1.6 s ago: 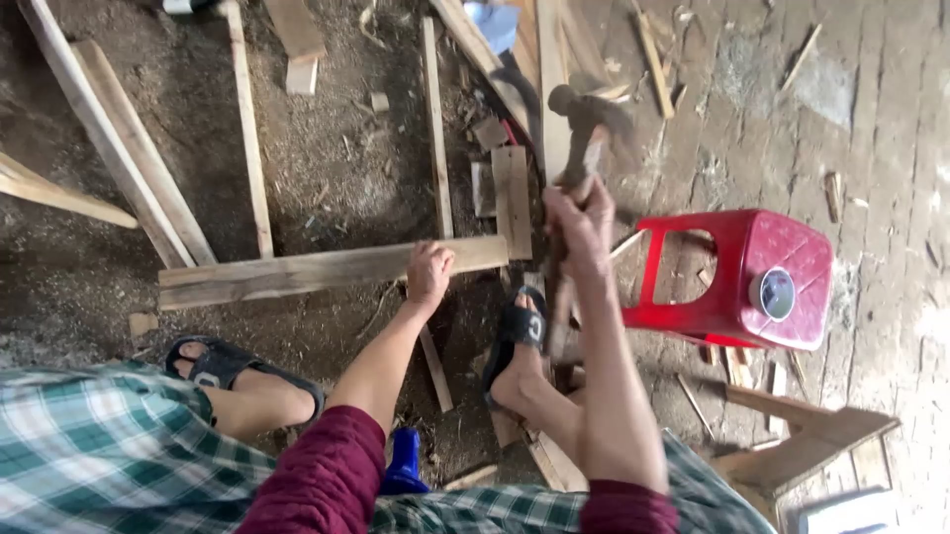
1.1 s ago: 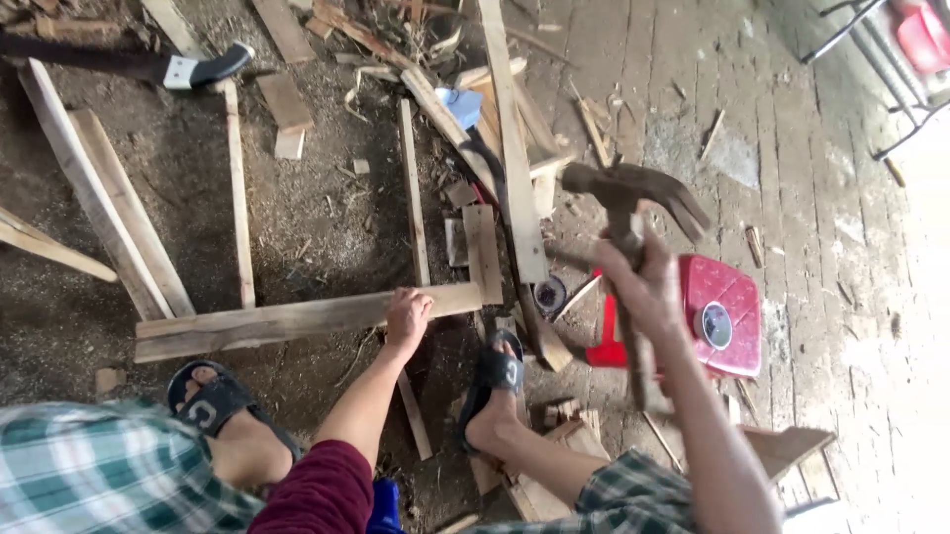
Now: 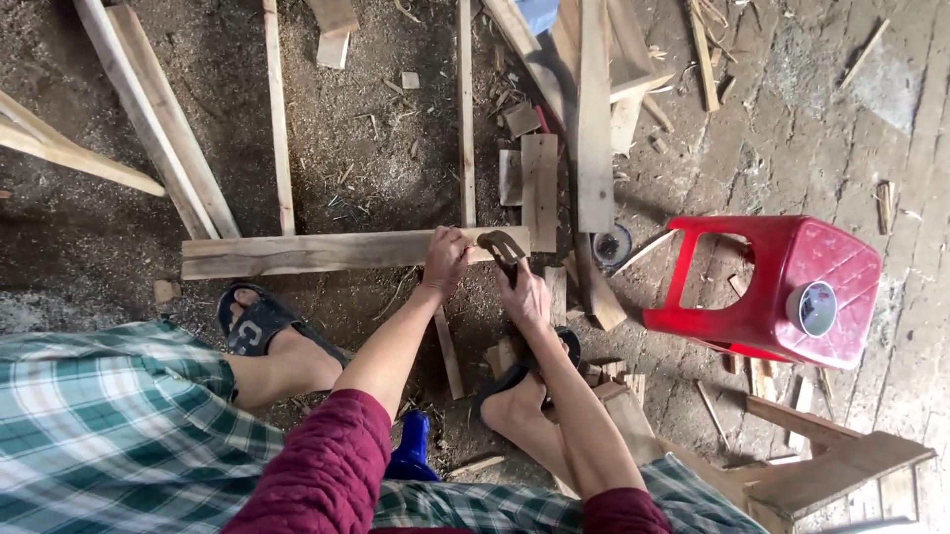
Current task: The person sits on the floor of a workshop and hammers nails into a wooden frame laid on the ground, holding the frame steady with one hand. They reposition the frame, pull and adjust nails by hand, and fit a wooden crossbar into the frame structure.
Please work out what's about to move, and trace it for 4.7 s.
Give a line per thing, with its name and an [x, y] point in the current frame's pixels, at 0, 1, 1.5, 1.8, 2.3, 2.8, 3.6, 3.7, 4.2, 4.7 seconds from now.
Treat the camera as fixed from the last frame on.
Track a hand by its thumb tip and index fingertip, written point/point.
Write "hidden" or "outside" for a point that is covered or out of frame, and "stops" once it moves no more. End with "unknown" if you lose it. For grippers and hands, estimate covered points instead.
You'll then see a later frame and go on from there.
claw hammer: [512, 267] [512, 281] [523, 272] [514, 279] [555, 357] [564, 351] stops
left hand: [472, 249]/[470, 250] [447, 256]/[448, 229] [446, 257]/[447, 231] [447, 257]/[447, 231] [454, 230]/[449, 229] [449, 231]/[444, 241] [454, 236]/[451, 241] stops
right hand: [494, 272]/[506, 262] [494, 279]/[507, 268] [494, 264]/[504, 262] [492, 272]/[501, 270] [526, 324]/[547, 316] [452, 274]/[461, 281] [454, 274]/[457, 275] [453, 273]/[455, 275] [454, 274]/[459, 262] [481, 261]/[476, 270]

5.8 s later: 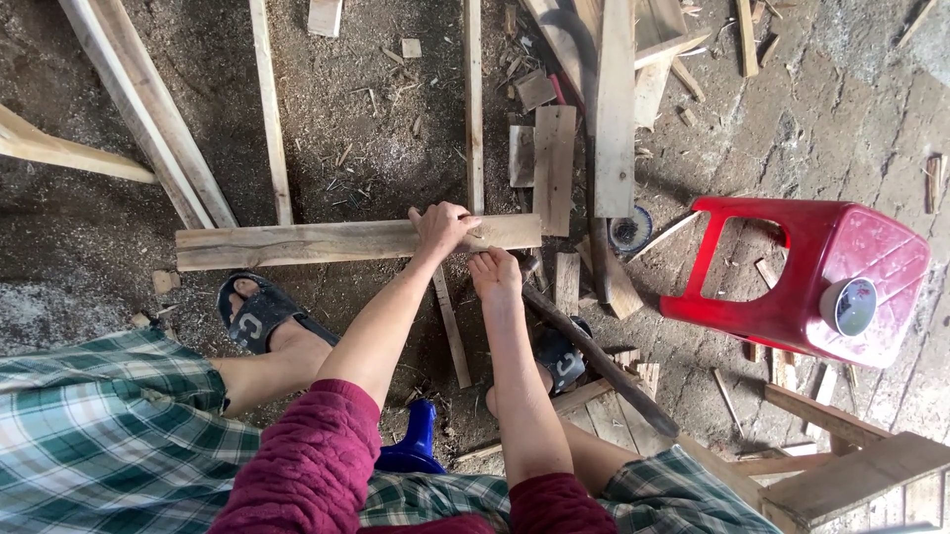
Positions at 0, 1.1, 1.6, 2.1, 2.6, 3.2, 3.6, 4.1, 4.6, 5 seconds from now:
claw hammer: [588, 347] [567, 308] [548, 273] [593, 345] [558, 368] stops
left hand: [479, 220]/[473, 219] [468, 233]/[461, 220] stops
right hand: [492, 247]/[493, 250] [523, 282]/[526, 276] [508, 249]/[514, 238] [540, 303]/[552, 296] [487, 274]/[502, 253] [477, 259]/[477, 257] stops

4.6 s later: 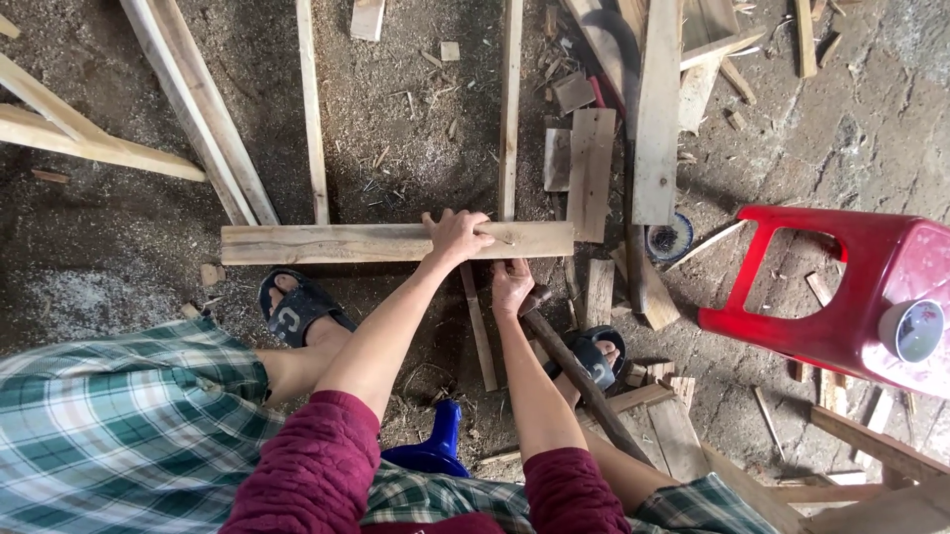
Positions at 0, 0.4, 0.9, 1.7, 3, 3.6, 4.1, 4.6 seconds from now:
claw hammer: [573, 371] [573, 371] [567, 361] [561, 331] [545, 331] [548, 331] [588, 268] [576, 298]
right hand: [501, 258]/[500, 258] [499, 259]/[499, 257] [528, 329]/[562, 317] [540, 325]/[552, 308] [573, 257]/[552, 265] [574, 256]/[553, 261] [556, 255]/[559, 252] [545, 276]/[562, 268]

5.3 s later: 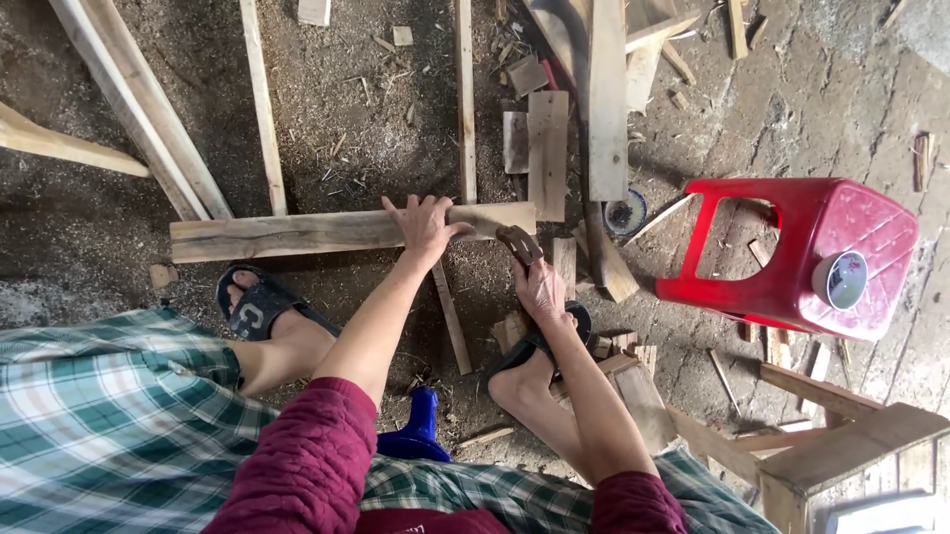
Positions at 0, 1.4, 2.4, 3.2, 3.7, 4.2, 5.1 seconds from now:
claw hammer: [531, 270] [548, 253] [538, 272] [540, 268] [545, 258] [611, 309] [613, 333]
wooden frame with legs: [353, 230] [364, 228] [360, 234] [363, 230] [372, 230] [369, 233] [377, 226]
left hand: [469, 227]/[449, 213] [462, 223]/[453, 210] [455, 224]/[453, 208] [457, 228]/[453, 212] [441, 243]/[438, 205] [347, 256]/[313, 214] [301, 245]/[273, 245]
right hand: [513, 261]/[529, 255] [522, 247]/[530, 254] [499, 256]/[506, 234] [494, 259]/[507, 245] [520, 258]/[543, 244] [590, 296]/[603, 298] [596, 326]/[616, 319]

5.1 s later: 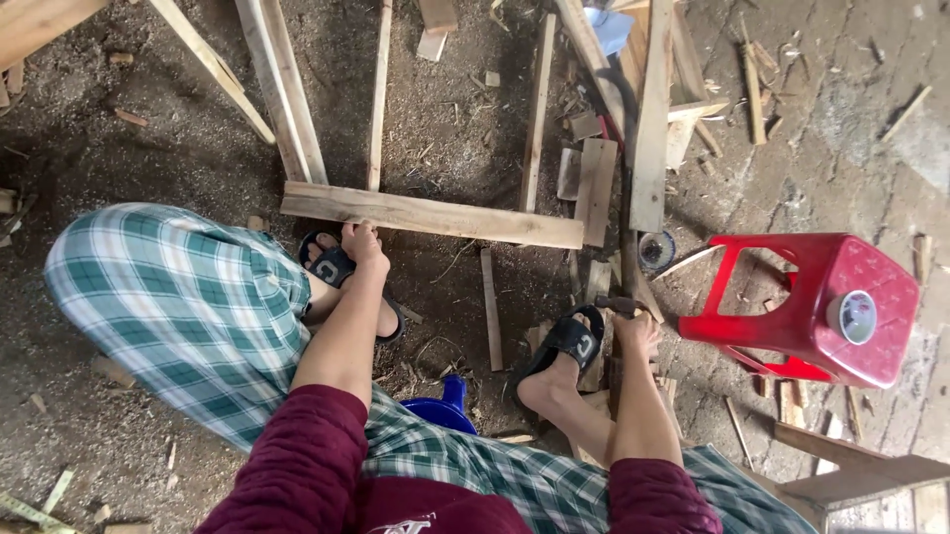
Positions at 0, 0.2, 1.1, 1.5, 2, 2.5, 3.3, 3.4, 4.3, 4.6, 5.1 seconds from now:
claw hammer: [632, 326] [637, 306] [618, 333] stops
small dark flat tool: hidden hidden hidden hidden hidden hidden hidden hidden [435, 174] [470, 216] [485, 224]
left hand: [368, 222]/[342, 220] [369, 217]/[349, 219] [351, 212]/[346, 221] [358, 218]/[351, 226] [355, 218]/[352, 225] [354, 218]/[350, 225] [315, 144]/[254, 117] [189, 45]/outside [430, 186]/[435, 181] [412, 226]/[408, 220] [384, 231]/[367, 214]
right hand: [616, 323]/[634, 322] [627, 304]/[636, 303] [551, 222]/[548, 241] [537, 238]/[545, 238] [542, 238]/[547, 237] [540, 237]/[547, 236] [567, 250]/[563, 241] [575, 255]/[571, 246] [422, 199]/[417, 189] [465, 225]/[468, 219] [492, 240]/[487, 219]

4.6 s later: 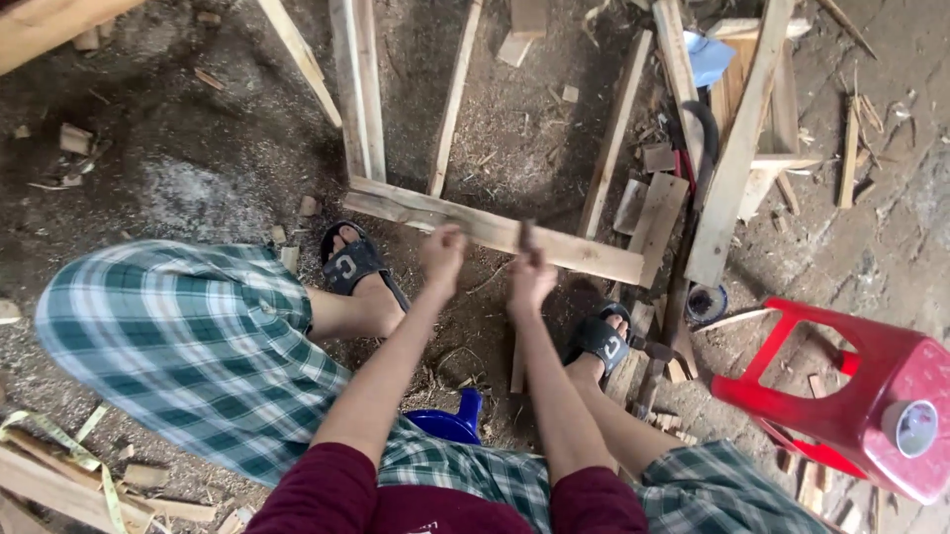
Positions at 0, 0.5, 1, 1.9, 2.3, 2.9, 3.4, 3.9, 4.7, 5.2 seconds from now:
small dark flat tool: [527, 242] [535, 243] [498, 228] [594, 251] stops
left hand: [464, 236]/[460, 229] [436, 238]/[421, 216] [439, 240]/[423, 212] [455, 186]/[458, 181] [455, 189]/[458, 189] [471, 184]/[467, 182] [463, 188]/[465, 183] [461, 194]/[460, 186] [468, 153]/[464, 148] [476, 170]/[472, 170]
right hand: [520, 249]/[525, 244] [539, 261]/[538, 239] [500, 257]/[495, 215] [582, 277]/[599, 245] stops

